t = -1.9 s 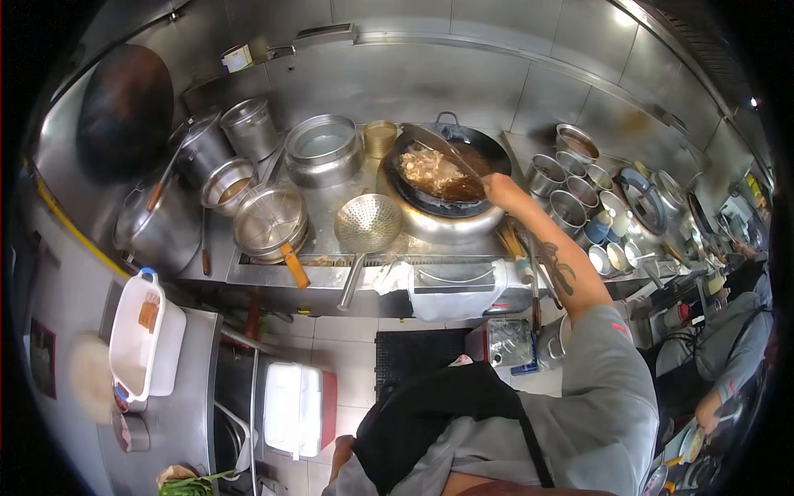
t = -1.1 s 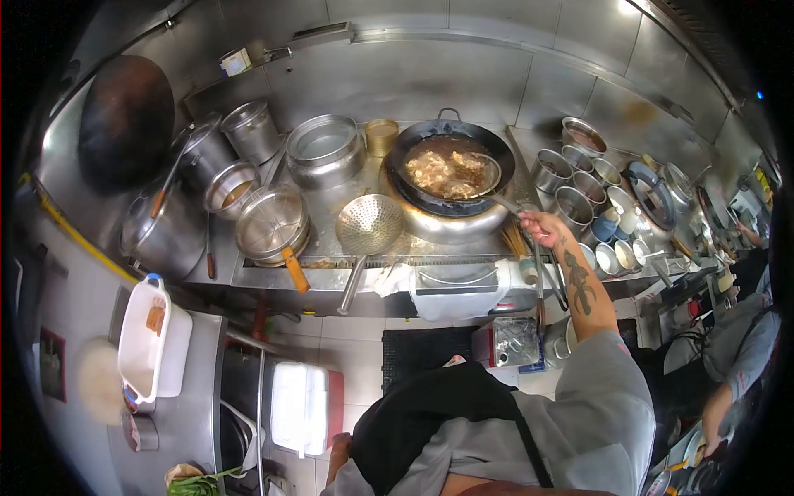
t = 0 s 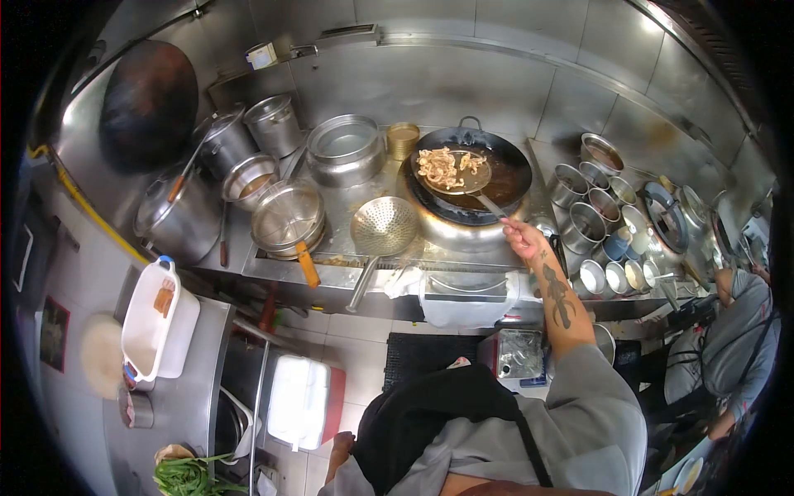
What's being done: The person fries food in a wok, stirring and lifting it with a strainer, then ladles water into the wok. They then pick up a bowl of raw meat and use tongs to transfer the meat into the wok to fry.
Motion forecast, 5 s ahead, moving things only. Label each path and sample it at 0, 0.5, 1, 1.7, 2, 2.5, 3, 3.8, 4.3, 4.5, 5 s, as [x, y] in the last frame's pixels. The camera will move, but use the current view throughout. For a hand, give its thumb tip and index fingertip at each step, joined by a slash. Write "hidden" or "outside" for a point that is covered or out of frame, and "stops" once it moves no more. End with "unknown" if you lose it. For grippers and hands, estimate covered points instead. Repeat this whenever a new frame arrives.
wire mesh skimmer: [458, 175] [469, 173] [471, 184] [409, 192] [397, 195] [403, 184] [491, 145] [516, 169] [473, 181] [459, 173] [455, 152]
fried meat pieces: [447, 167] [455, 164] [455, 175] [383, 224] stops
left hand: [356, 438]/[354, 439] [352, 428]/[352, 428] [354, 426]/[352, 428] [349, 435]/[349, 437] [349, 436]/[349, 438] [351, 428]/[350, 429] [352, 428]/[350, 430] [371, 441]/[369, 443] [356, 429]/[357, 429] [341, 423]/[342, 425] [315, 416]/[317, 420]
right hand: [510, 222]/[504, 221] [525, 229]/[516, 227] [535, 246]/[525, 243] [461, 262]/[456, 262] [453, 267]/[447, 265] [460, 264]/[456, 257] [529, 215]/[523, 212] [577, 207]/[574, 211] [536, 215]/[531, 217] [508, 205]/[505, 206] [471, 188]/[468, 188]

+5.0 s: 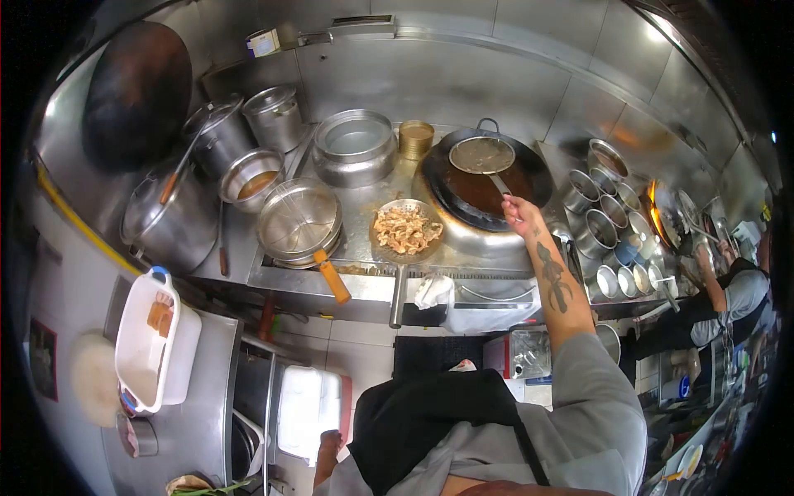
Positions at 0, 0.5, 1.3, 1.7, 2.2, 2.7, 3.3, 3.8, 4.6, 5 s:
wire mesh skimmer: [483, 156] [441, 97] [315, 188] [299, 216] stops
perforated steel ladle: [406, 233] [406, 233] [406, 233] [406, 233] [406, 235] [404, 230] [502, 276] [618, 476] hidden outside
fried meat pieces: [406, 229] [406, 229] [406, 229] [406, 229] [406, 229] [405, 224] [528, 289] [627, 494] outside outside
left hand: [339, 434]/[341, 437] [338, 438]/[340, 440] [322, 301]/[336, 297] [325, 326]/[335, 322] [403, 295]/[404, 295] [412, 285]/[411, 286] [476, 391]/[475, 382] outside outside outside
right hand: [509, 197]/[505, 197] [460, 173]/[455, 171] [364, 265]/[358, 266] [337, 289]/[335, 292] [418, 313]/[416, 303] [480, 384]/[483, 368] [510, 460]/[516, 448] outside outside outside

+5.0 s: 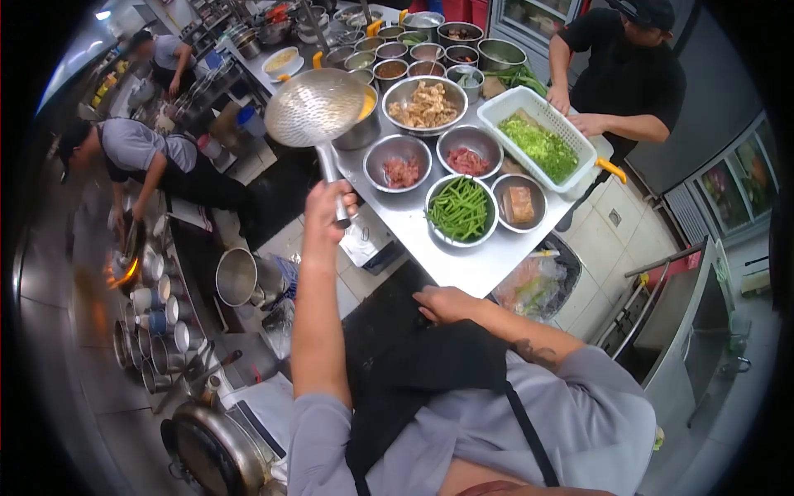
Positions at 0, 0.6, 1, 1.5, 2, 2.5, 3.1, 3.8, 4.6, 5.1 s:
perforated steel ladle: [315, 110] [194, 417] outside outside outside outside hidden hidden hidden hidden
long metal tongs: [200, 367] [200, 367] [200, 367] [200, 367] [200, 367] [192, 369] [200, 333] [449, 183] [466, 155] [498, 158]
small steel bowl: [398, 164] [398, 164] [398, 164] [398, 164] [398, 164] [398, 164] [398, 164] [398, 164] [433, 128] [453, 115]
raw red meat slices: [401, 172] [401, 172] [401, 172] [401, 172] [401, 172] [401, 172] [401, 172] [401, 172] [424, 125] [459, 135]
white plastic flap: [270, 413] [270, 413] [270, 413] [270, 413] [269, 430] [253, 439] [231, 428] hidden hidden hidden
left hand: [344, 185]/[340, 184] [249, 451]/[243, 445] outside [316, 495]/[312, 481] [296, 434]/[299, 436] [312, 440]/[316, 440] [322, 408]/[323, 407] [367, 204]/[363, 203] [404, 146]/[404, 144] [429, 130]/[427, 124]
right hand: [424, 311]/[419, 300] [326, 357]/[313, 351] [280, 409]/[273, 406] [280, 408]/[273, 406] [228, 392]/[222, 390] [203, 355]/[202, 351] [228, 349]/[221, 337] [495, 238]/[502, 212] [508, 218]/[516, 185] [529, 217]/[541, 194]

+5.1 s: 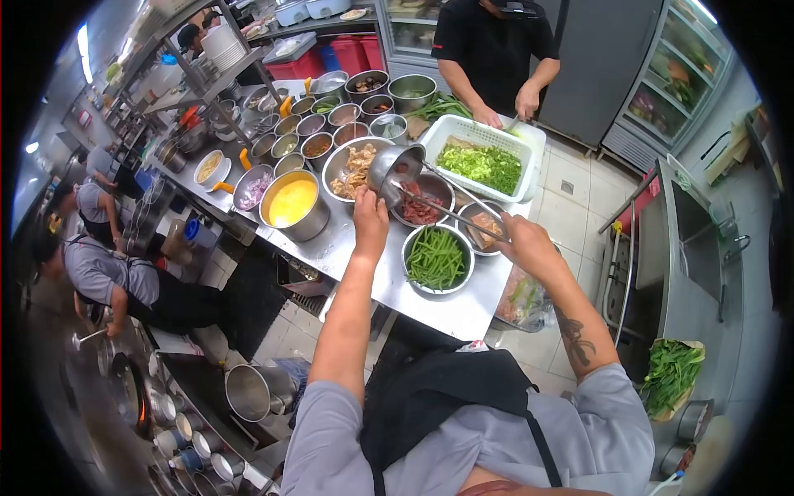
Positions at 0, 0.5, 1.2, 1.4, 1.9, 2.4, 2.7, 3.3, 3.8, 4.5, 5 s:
long metal tongs: [457, 205] [457, 208] [511, 216] [514, 218] [512, 252] [593, 316] [567, 341] [578, 258] [547, 227] [366, 297] outside
small steel bowl: [396, 175] [382, 182] [347, 238] [347, 238] [354, 231] [570, 264] [737, 225] hidden hidden hidden hidden
small steel bowl: [426, 201] [426, 201] [426, 201] [426, 201] [426, 201] [426, 201] [426, 201] [422, 200] [417, 195] [301, 357] outside
raw red meat slices: [422, 208] [422, 208] [422, 208] [422, 208] [422, 208] [422, 208] [422, 208] [420, 207] [416, 204] [301, 358] outside
left hand: [382, 201]/[378, 196] [372, 212]/[366, 209] [361, 268]/[368, 273] [378, 252]/[379, 260] [344, 259]/[342, 257] [530, 255]/[530, 253] [634, 279]/[638, 270] [406, 218]/[403, 221] [398, 209]/[404, 213] [314, 387]/[311, 380] outside
right hand: [504, 244]/[506, 219] [513, 246]/[512, 224] [548, 268]/[555, 244] [549, 273]/[559, 248] [545, 303]/[541, 287] [583, 350]/[584, 354] [559, 371]/[562, 373] [574, 313]/[583, 303] [563, 287]/[572, 270] [443, 301]/[429, 275] outside

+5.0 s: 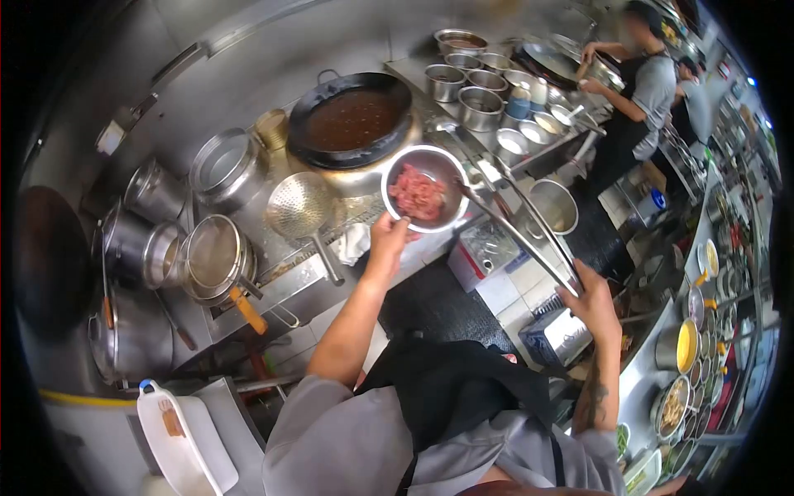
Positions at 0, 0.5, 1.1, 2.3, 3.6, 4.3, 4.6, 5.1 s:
long metal tongs: [524, 229] [396, 168] [424, 102] [385, 114] [424, 102] [383, 125] stops
small steel bowl: [424, 188] [332, 158] [338, 139] [326, 140] [316, 145] [323, 137] [322, 138] [314, 142]
raw red meat slices: [418, 193] [328, 166] [340, 148] [325, 150] [317, 155] [322, 147] stops
left hand: [408, 219]/[412, 211] [329, 189]/[330, 185] [337, 160]/[336, 158] [323, 164]/[323, 161] [315, 167]/[317, 168] [324, 158]/[324, 156] [324, 159]/[324, 161] [315, 164]/[316, 169]
right hand: [564, 292]/[577, 264] [454, 181]/[443, 159] [472, 108]/[461, 96] [434, 111]/[422, 104] [462, 113]/[464, 103] [431, 124]/[422, 115] stops

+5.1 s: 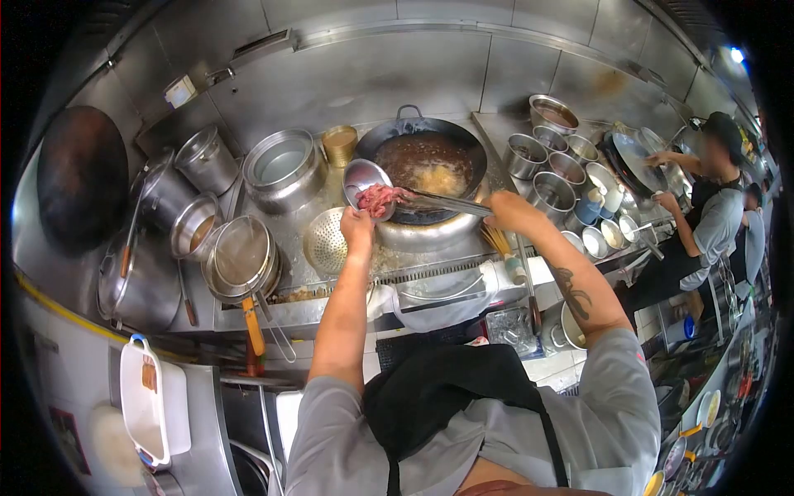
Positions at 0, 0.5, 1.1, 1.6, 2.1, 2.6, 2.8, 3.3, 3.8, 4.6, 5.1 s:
long metal tongs: [447, 203] [439, 201] [440, 199] [438, 187] [428, 201] [437, 194] [447, 186] [423, 199] [449, 185] [450, 204] [477, 187]
small steel bowl: [368, 191] [364, 191] [362, 194] [361, 193] [369, 190] [367, 185] [364, 182] [376, 180] [366, 179] [358, 174] [315, 199]
left hand: [363, 212]/[362, 218] [359, 212]/[358, 219] [359, 213]/[358, 220] [357, 213]/[356, 220] [366, 209]/[364, 217] [364, 205]/[361, 211] [361, 202]/[358, 209] [370, 200]/[366, 208] [361, 201]/[357, 206] [353, 201]/[348, 206] [311, 229]/[311, 235]
right hand: [493, 219]/[490, 212] [484, 225]/[485, 211] [483, 220]/[480, 211] [477, 216]/[481, 202] [474, 227]/[475, 206] [484, 213]/[482, 212] [489, 208]/[487, 206] [468, 221]/[469, 211] [488, 213]/[491, 205] [488, 229]/[492, 217] [514, 223]/[515, 206]

